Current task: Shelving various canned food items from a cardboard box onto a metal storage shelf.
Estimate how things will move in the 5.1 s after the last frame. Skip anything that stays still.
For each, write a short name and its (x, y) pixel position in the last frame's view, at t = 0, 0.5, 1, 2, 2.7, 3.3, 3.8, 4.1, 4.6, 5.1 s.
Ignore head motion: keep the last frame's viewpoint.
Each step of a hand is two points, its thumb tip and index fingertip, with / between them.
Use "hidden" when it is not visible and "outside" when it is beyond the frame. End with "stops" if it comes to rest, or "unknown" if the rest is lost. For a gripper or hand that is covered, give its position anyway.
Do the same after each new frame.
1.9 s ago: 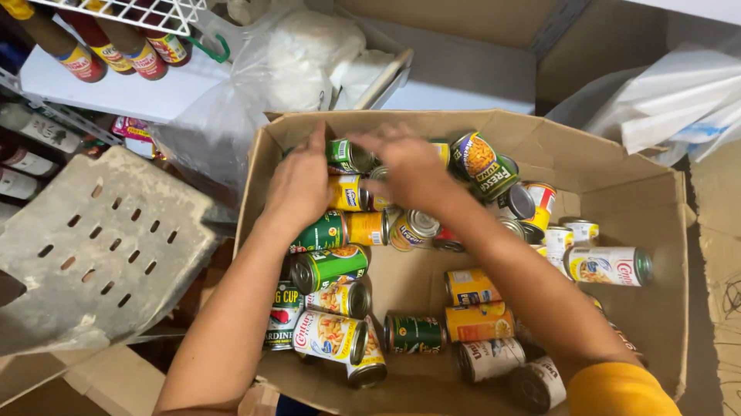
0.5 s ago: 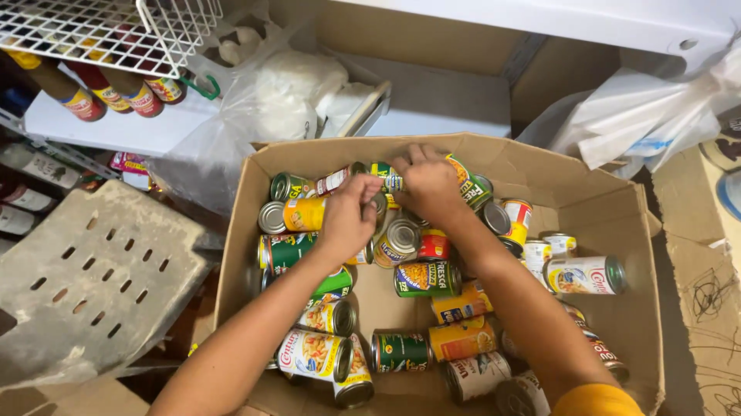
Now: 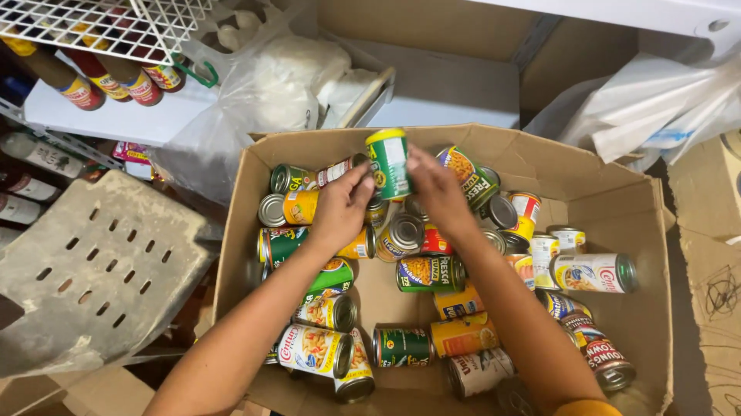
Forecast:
green Mega sardines can: (389, 164) (403, 176) (405, 170) (406, 176) (542, 21) outside outside outside outside outside
left hand: (374, 185)/(375, 167) (374, 190)/(375, 166) (387, 192)/(380, 189) (405, 202)/(400, 182) (516, 84)/(508, 12) outside outside outside outside outside
right hand: (411, 163)/(401, 146) (424, 177)/(423, 163) (403, 196)/(425, 174) (415, 184)/(414, 164) (530, 61)/outside outside outside outside outside outside

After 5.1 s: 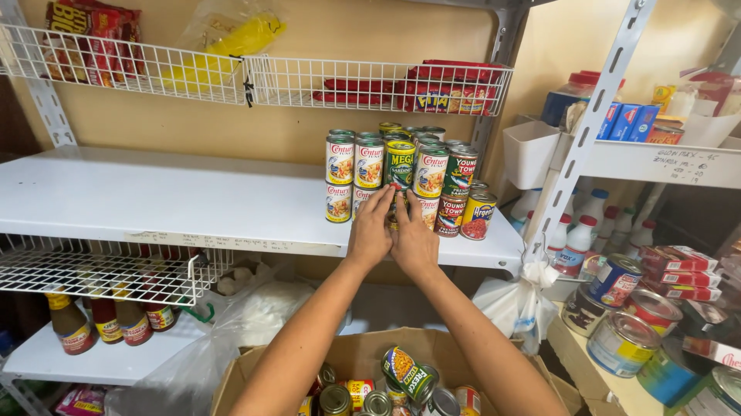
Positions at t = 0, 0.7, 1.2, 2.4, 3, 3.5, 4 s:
green Mega sardines can: (399, 165) (397, 169) (395, 193) hidden hidden hidden hidden
green Young's Town sardines can: outside outside outside outside outside outside (330, 403)
left hand: (383, 223)/(392, 187) (383, 235)/(392, 197) (362, 328)/(367, 296) outside outside outside (334, 403)/(330, 402)
right hand: (394, 234)/(400, 193) (390, 236)/(398, 197) (391, 331)/(388, 300) outside outside/(380, 410) outside (365, 413)/(372, 389)

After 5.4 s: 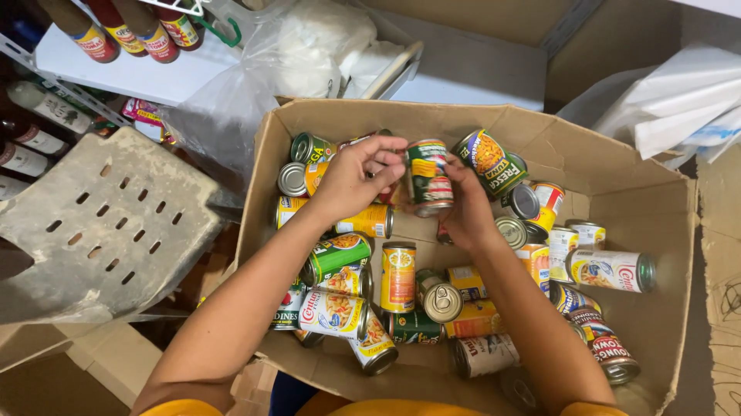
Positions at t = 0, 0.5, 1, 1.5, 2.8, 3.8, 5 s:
green Young's Town sardines can: (430, 177) (430, 201) (433, 167) (519, 130) outside outside outside
left hand: (399, 173)/(405, 146) (407, 206)/(426, 181) (418, 179)/(415, 153) (473, 145)/(466, 100) outside outside outside
right hand: (448, 166)/(425, 153) (482, 141)/(426, 155) (430, 168)/(421, 144) (502, 130)/(502, 103) outside outside outside

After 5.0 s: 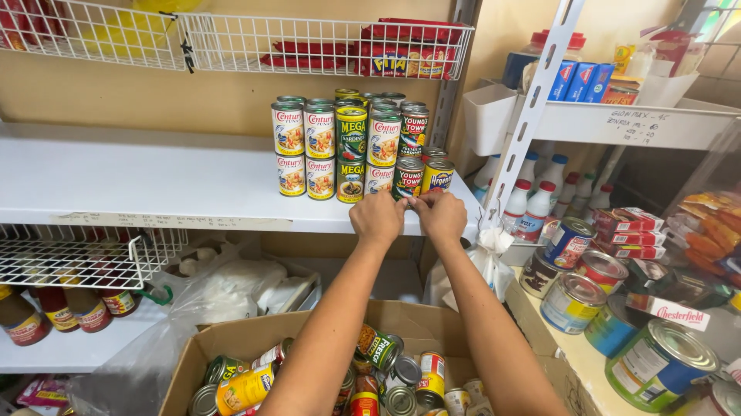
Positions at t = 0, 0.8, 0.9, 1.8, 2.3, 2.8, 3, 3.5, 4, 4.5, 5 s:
green Fresca tuna can: outside outside outside outside outside outside outside outside outside (375, 394) (364, 413)
left hand: (406, 202)/(389, 208) (407, 200)/(390, 209) (408, 200)/(391, 210) (379, 282)/(372, 275) (317, 408)/(308, 397) (320, 415)/(322, 409) (309, 413)/(315, 404) outside outside outside/(369, 403) outside/(372, 412)
right hand: (411, 199)/(421, 199) (412, 201)/(424, 199) (412, 201)/(424, 199) (431, 234)/(431, 225) (372, 394)/(356, 366) (355, 415)/(340, 355) (355, 412)/(338, 360) outside outside (392, 392)/(384, 392) outside/(381, 386)

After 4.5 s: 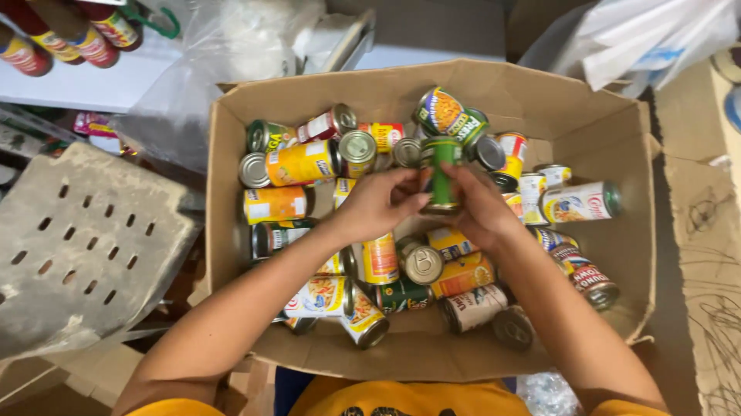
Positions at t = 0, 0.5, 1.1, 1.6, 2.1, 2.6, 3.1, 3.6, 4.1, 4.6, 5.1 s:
green Fresca tuna can: (440, 174) (421, 191) (428, 183) outside outside outside outside outside outside hidden hidden
left hand: (424, 199)/(425, 181) (421, 210)/(423, 188) (426, 198)/(426, 187) outside outside outside outside outside outside outside (408, 143)/(418, 129)
right hand: (451, 172)/(441, 170) (442, 203)/(438, 164) (434, 194)/(444, 149) outside outside outside outside outside outside outside (475, 163)/(476, 120)

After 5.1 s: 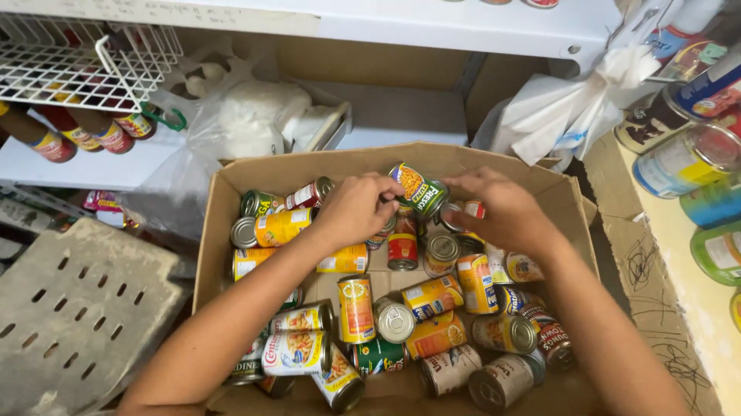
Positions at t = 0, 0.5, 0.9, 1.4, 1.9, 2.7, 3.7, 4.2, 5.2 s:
green Fresca tuna can: (418, 190) (418, 190) (417, 165) (432, 183) (421, 187) (489, 78) outside outside outside
left hand: (391, 201)/(398, 190) (388, 193)/(383, 150) (390, 197)/(389, 146) (405, 200)/(404, 187) (419, 207)/(424, 198) (482, 129)/(489, 86) (494, 23)/outside (494, 22)/outside (488, 8)/(464, 1)
right hand: (447, 215)/(445, 181) (425, 214)/(443, 155) (421, 206)/(440, 150) (445, 187)/(450, 145) (442, 187)/(437, 167) (492, 109)/(492, 70) (506, 11)/outside (496, 12)/outside (500, 1)/outside

